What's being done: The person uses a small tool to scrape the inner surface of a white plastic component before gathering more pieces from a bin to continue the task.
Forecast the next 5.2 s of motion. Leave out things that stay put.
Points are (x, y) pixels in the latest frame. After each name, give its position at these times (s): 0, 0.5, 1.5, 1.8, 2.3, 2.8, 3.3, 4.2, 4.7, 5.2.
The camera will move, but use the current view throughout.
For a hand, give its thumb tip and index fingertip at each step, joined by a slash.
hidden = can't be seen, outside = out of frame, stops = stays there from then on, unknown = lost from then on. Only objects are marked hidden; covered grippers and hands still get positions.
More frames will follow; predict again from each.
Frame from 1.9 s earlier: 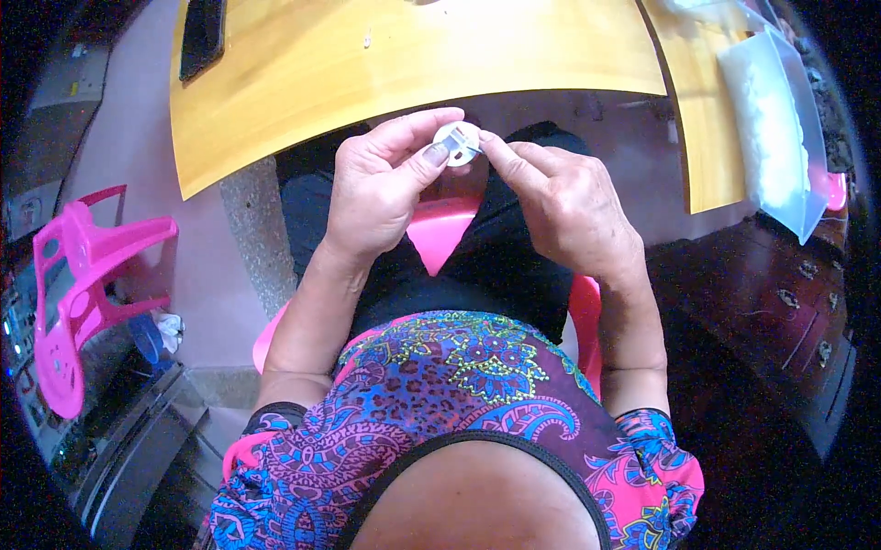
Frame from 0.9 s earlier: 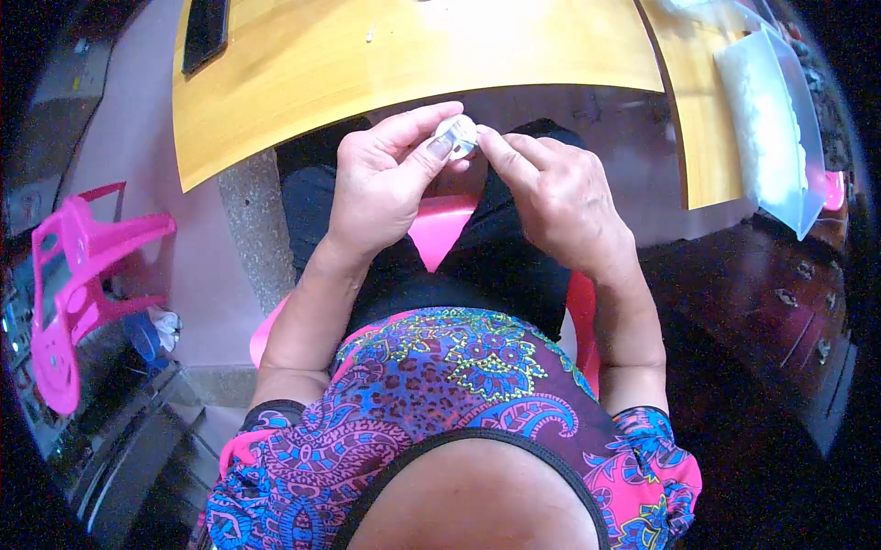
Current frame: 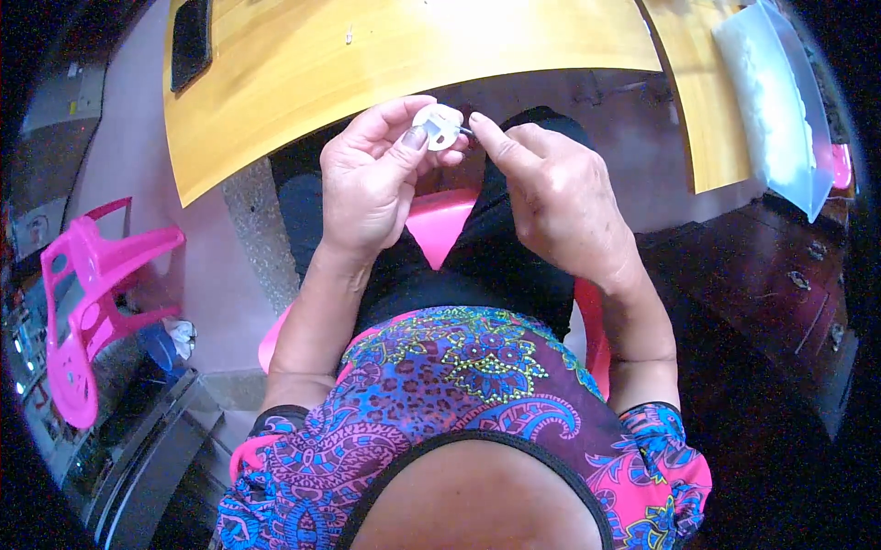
small metal scraper with yellow handle: (467, 132) (462, 132) (480, 141) (477, 144) (473, 145) (476, 127) (463, 131) (459, 133) (456, 138) (452, 144)
round white plastic component: (438, 126) (444, 130) (457, 139) (453, 138) (457, 145) (438, 128) (439, 120) (443, 125) (444, 142) (428, 131)
left hand: (425, 127)/(436, 100) (435, 134)/(441, 106) (442, 140)/(453, 111) (438, 138)/(449, 110) (443, 145)/(452, 120) (427, 142)/(435, 102) (437, 140)/(431, 93) (442, 141)/(432, 98) (451, 152)/(441, 120) (404, 132)/(426, 102)
right hand: (520, 167)/(482, 119) (505, 181)/(483, 124) (525, 195)/(501, 131) (525, 196)/(500, 136) (514, 201)/(498, 137) (524, 181)/(492, 125) (506, 181)/(480, 125) (499, 189)/(481, 124) (487, 195)/(475, 144) (512, 186)/(472, 137)

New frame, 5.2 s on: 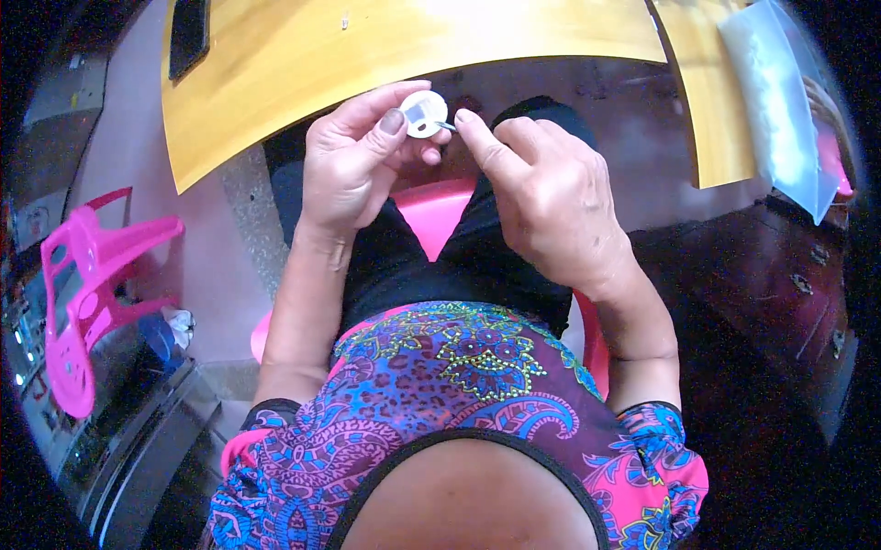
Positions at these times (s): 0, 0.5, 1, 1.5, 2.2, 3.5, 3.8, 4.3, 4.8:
small metal scraper with yellow handle: (449, 126) (450, 140) (454, 147) (464, 136) (461, 133) (460, 144) (454, 144) (472, 104) (452, 115)
round white plastic component: (424, 114) (442, 130) (452, 141) (434, 130) (445, 128) (447, 131) (448, 135) outside hidden
left hand: (399, 114)/(423, 84) (425, 128)/(448, 101) (443, 135)/(461, 126) (407, 121)/(433, 106) (422, 127)/(441, 106) (425, 126)/(444, 106) (434, 129)/(449, 113) outside outside
right hand: (511, 172)/(470, 120) (498, 188)/(469, 130) (493, 201)/(478, 149) (524, 187)/(490, 132) (506, 193)/(487, 133) (497, 190)/(489, 140) (495, 193)/(480, 146) (524, 160)/(501, 103) (498, 166)/(480, 107)

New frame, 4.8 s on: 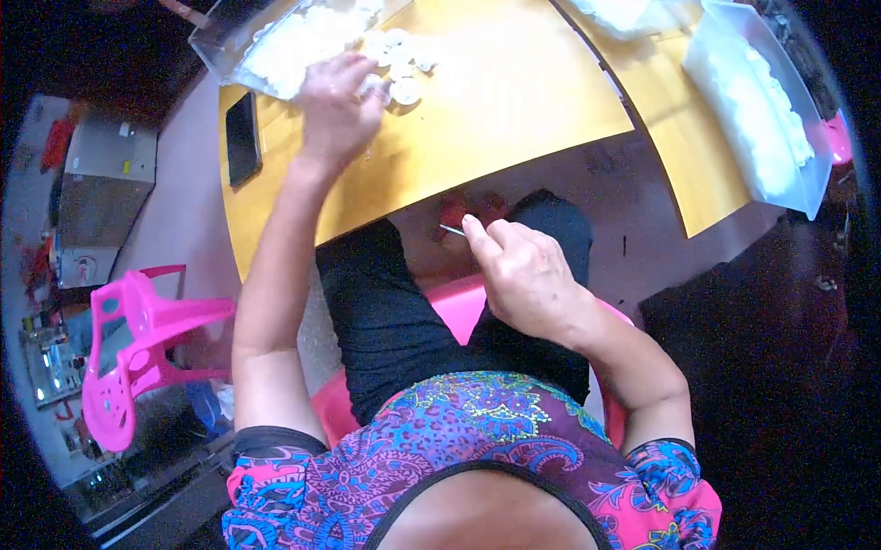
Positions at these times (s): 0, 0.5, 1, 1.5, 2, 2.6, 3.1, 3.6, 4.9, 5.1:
small metal scraper with yellow handle: (456, 231) (469, 206) (491, 212) (481, 210) (454, 241) (451, 240) (456, 237) (460, 232) (479, 245) (478, 243)
round white plastic component: (374, 88) (430, 119) (471, 233) (445, 234) (434, 235) (437, 232) (445, 236) (442, 231) (466, 242) (464, 242)
left hand: (378, 86)/(370, 64) (427, 122)/(427, 110) (474, 252)/(467, 207) (432, 251)/(430, 209) (420, 251)/(425, 210) (418, 248)/(426, 209) (433, 251)/(436, 214) (430, 244)/(432, 207) (454, 249)/(462, 219) (454, 249)/(460, 218)
right hand: (495, 266)/(475, 222) (498, 239)/(481, 206) (487, 231)/(475, 226) (494, 239)/(474, 214) (498, 266)/(456, 228) (502, 263)/(454, 228) (499, 265)/(454, 230) (508, 261)/(469, 223) (524, 283)/(499, 238) (506, 281)/(504, 249)

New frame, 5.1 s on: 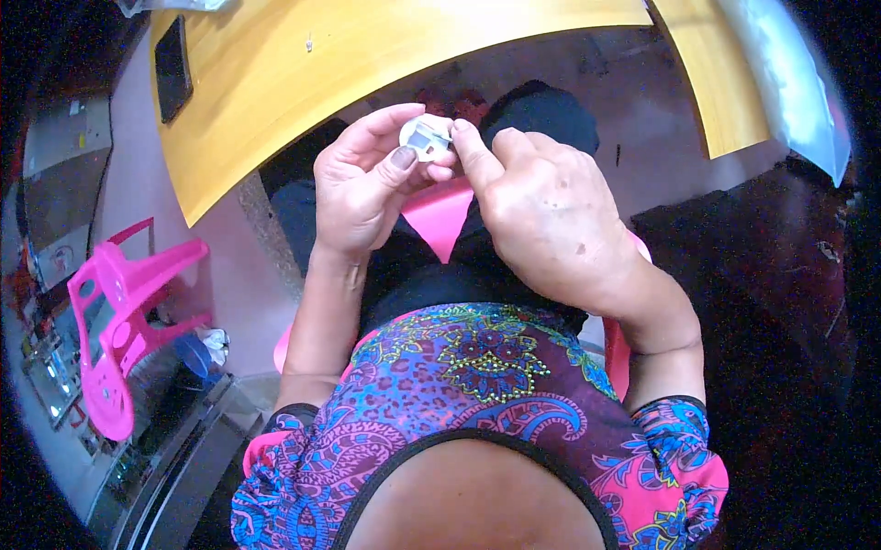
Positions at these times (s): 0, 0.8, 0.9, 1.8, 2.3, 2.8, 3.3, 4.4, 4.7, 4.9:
small metal scraper with yellow handle: (445, 139) (443, 148) (443, 146) (425, 134) (432, 140) (439, 145) (433, 152) stops
round white plastic component: (425, 139) (432, 153) (432, 151) (403, 126) (429, 141) (424, 140) (420, 144) (411, 143) (417, 143) (424, 144)
left hand: (410, 148)/(419, 106) (424, 161)/(428, 121) (421, 161)/(426, 119) (398, 147)/(393, 99) (432, 156)/(427, 117) (400, 142)/(422, 116) (396, 143)/(421, 116) (380, 141)/(405, 120) (392, 145)/(412, 119) (409, 149)/(423, 126)
right hand: (485, 189)/(482, 146) (485, 195)/(476, 154) (483, 194)/(480, 159) (472, 189)/(439, 123) (478, 191)/(462, 138) (497, 185)/(460, 135) (493, 190)/(456, 136) (494, 198)/(457, 144) stops

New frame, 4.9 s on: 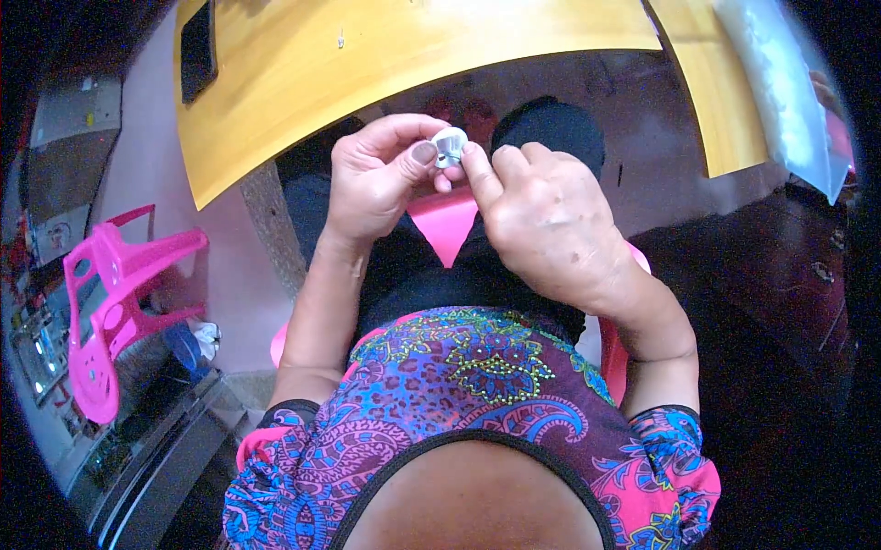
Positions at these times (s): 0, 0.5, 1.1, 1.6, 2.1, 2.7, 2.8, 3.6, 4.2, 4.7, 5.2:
small metal scraper with yellow handle: (456, 159) (468, 131) (464, 127) (496, 67) (492, 101) (460, 132) (447, 134) (449, 137) (460, 125) (459, 132) (454, 137)
round white plastic component: (449, 147) outside hidden hidden hidden hidden hidden hidden hidden hidden hidden
round white plastic component: hidden outside outside (443, 33) (480, 142) (416, 130) (410, 129) (416, 132) (425, 127) (434, 130) (440, 139)
left hand: (434, 150)/(448, 130) outside outside (431, 29)/(435, 23) (452, 139)/(461, 108) (416, 156)/(411, 101) (415, 157)/(406, 103) (418, 158)/(412, 107) (404, 136)/(419, 100) (412, 141)/(423, 106) (427, 152)/(433, 114)
right hand: (504, 200)/(482, 148) (522, 179)/(494, 127) (512, 175)/(491, 118) (507, 126)/(505, 81) (491, 136)/(483, 113) (495, 164)/(464, 115) (490, 172)/(457, 124) (502, 165)/(454, 123) (503, 167)/(474, 115) (515, 173)/(476, 119) (507, 185)/(476, 123)

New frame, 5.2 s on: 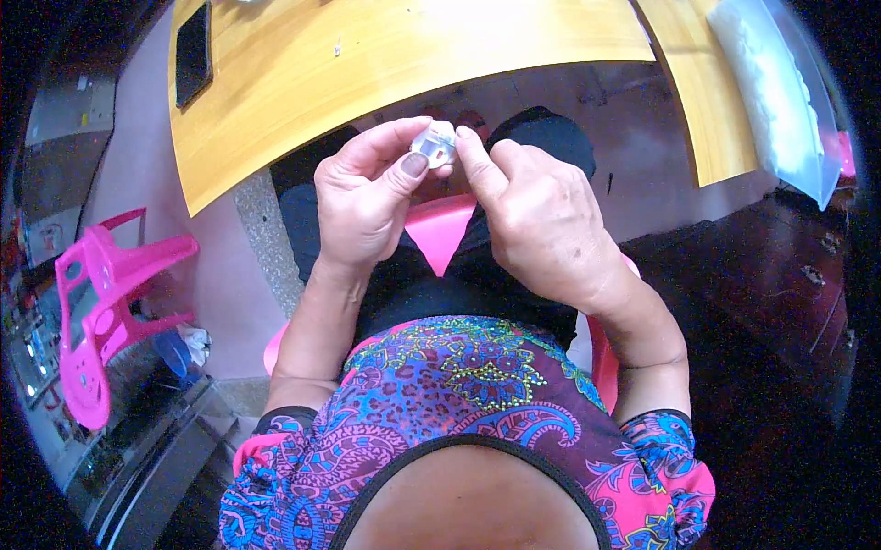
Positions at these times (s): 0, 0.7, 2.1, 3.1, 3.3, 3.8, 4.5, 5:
small metal scraper with yellow handle: (447, 144) (465, 156) (446, 143) hidden hidden (450, 171) (451, 182) (453, 172)
round white plastic component: (434, 146) (447, 156) (424, 136) (446, 160) (451, 169) (432, 157) (446, 174) (439, 166)
left hand: (421, 158)/(426, 121) (419, 158)/(438, 126) (407, 152)/(414, 109) (441, 165)/(445, 138) (448, 168)/(456, 151) (404, 147)/(432, 130) (438, 165)/(452, 153) (419, 153)/(440, 143)
right hand: (500, 192)/(469, 131) (501, 201)/(506, 173) (490, 185)/(463, 140) (492, 209)/(479, 157) (491, 221)/(485, 177) (505, 201)/(471, 157) (491, 221)/(479, 179) (506, 213)/(479, 166)

